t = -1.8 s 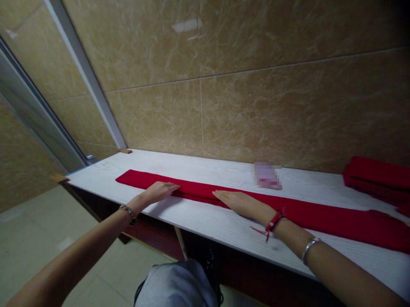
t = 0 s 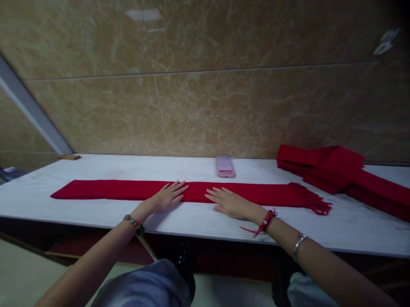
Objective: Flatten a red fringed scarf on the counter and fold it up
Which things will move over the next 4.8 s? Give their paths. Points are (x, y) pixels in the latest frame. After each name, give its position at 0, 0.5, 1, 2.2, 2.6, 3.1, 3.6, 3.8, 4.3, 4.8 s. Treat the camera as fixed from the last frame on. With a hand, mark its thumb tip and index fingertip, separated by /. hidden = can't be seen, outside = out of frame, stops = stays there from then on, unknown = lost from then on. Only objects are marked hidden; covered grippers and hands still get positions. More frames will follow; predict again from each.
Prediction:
red fringed scarf: (192, 191) (194, 189) (200, 187) stops
left hand: (183, 196)/(189, 187) (229, 194)/(229, 183) (247, 197)/(248, 186) (254, 199)/(254, 187) (256, 199)/(259, 194) (253, 192)/(256, 195) (247, 190)/(248, 193) (246, 190)/(247, 193) (250, 195)/(252, 196) (257, 201)/(256, 190)
right hand: (214, 209)/(205, 196) (265, 202)/(257, 189) (282, 187)/(278, 175) (340, 198)/(325, 197) (316, 199)/(311, 203) (291, 196)/(286, 196) (291, 196)/(280, 194) (288, 196)/(279, 195) (290, 195)/(283, 196) (276, 201)/(266, 188)

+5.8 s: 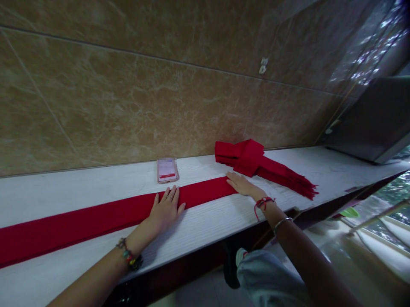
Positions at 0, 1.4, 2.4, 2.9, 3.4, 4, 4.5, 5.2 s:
red fringed scarf: (122, 213) (105, 224) (53, 240) (74, 234) (78, 230) (88, 229) (107, 223) (115, 216)
left hand: (183, 205)/(178, 191) (43, 256)/(49, 234) unknown
right hand: (227, 181)/(225, 175) (150, 223)/(146, 206) outside outside outside (30, 271)/(11, 264) (93, 251)/(86, 233) (165, 212)/(162, 196)

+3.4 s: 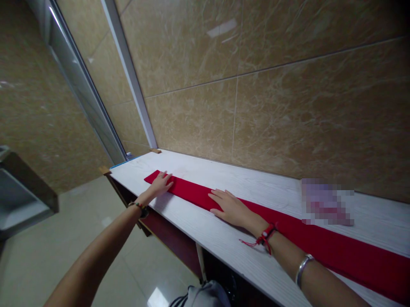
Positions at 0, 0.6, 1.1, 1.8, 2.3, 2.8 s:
red fringed scarf: (234, 205) (240, 209) (255, 214) (272, 215) stops
left hand: (172, 184)/(173, 178) (177, 193)/(192, 189) (189, 201)/(192, 191) (297, 235)/(296, 216) (293, 232)/(293, 216) (311, 240)/(307, 219)
right hand: (211, 210)/(207, 196) (219, 215)/(211, 204) (256, 235)/(246, 213) (350, 259)/(334, 229) outside outside

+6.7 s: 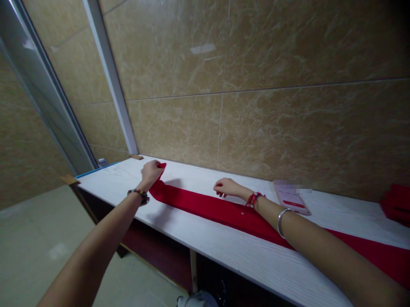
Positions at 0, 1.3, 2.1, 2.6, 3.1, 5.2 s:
red fringed scarf: (224, 211) (247, 216) (302, 226) (332, 236) (363, 241) (293, 211)
left hand: (164, 170)/(161, 166) (296, 214)/(288, 206) (340, 223)/(325, 220) (383, 235)/(366, 229) (371, 220)/(344, 220) (195, 190)/(193, 188)
right hand: (215, 189)/(215, 194) outside outside (395, 243)/(369, 228) outside (370, 206)/(349, 194)

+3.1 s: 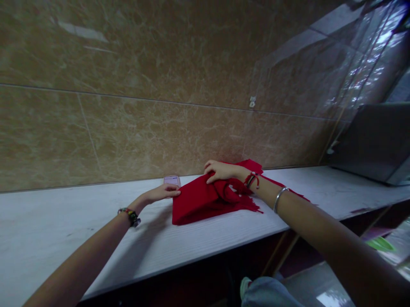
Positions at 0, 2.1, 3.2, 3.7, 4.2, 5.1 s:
red fringed scarf: (184, 207) (169, 202) (138, 210) (135, 215) (137, 213) (148, 209)
left hand: (183, 193)/(180, 198) (37, 234)/(35, 233) (146, 213)/(152, 201) (140, 216)/(147, 212) (134, 216)/(141, 215) (185, 208)/(192, 206)
right hand: (207, 183)/(205, 180) (200, 182)/(194, 178) (189, 204)/(186, 196) (199, 205)/(196, 197) (220, 203)/(216, 195) (246, 203)/(240, 203)

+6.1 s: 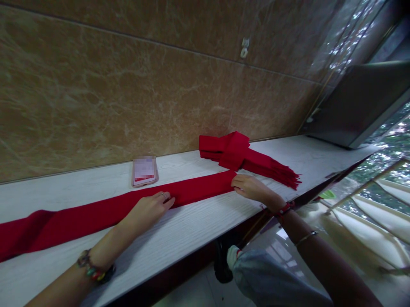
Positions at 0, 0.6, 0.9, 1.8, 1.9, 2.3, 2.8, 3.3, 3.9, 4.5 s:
red fringed scarf: (97, 215) (100, 215) (107, 211) (92, 219) (87, 221) (82, 224) (84, 222) (81, 223) (82, 222) (79, 225)
left hand: (162, 204)/(174, 200) (173, 208)/(177, 203) (195, 201)/(196, 187) (180, 212)/(183, 196) (170, 211)/(172, 194) (147, 221)/(154, 202) (130, 214)/(147, 205) (129, 215)/(144, 205) (121, 216)/(144, 206) (39, 247)/(65, 218)
right hand: (234, 187)/(233, 190) (231, 187)/(226, 186) (204, 196)/(201, 182) (218, 187)/(216, 175) (200, 190)/(198, 174) (176, 212)/(174, 193) (182, 207)/(169, 204) (179, 206)/(168, 204) (182, 207)/(172, 204) (149, 222)/(147, 200)

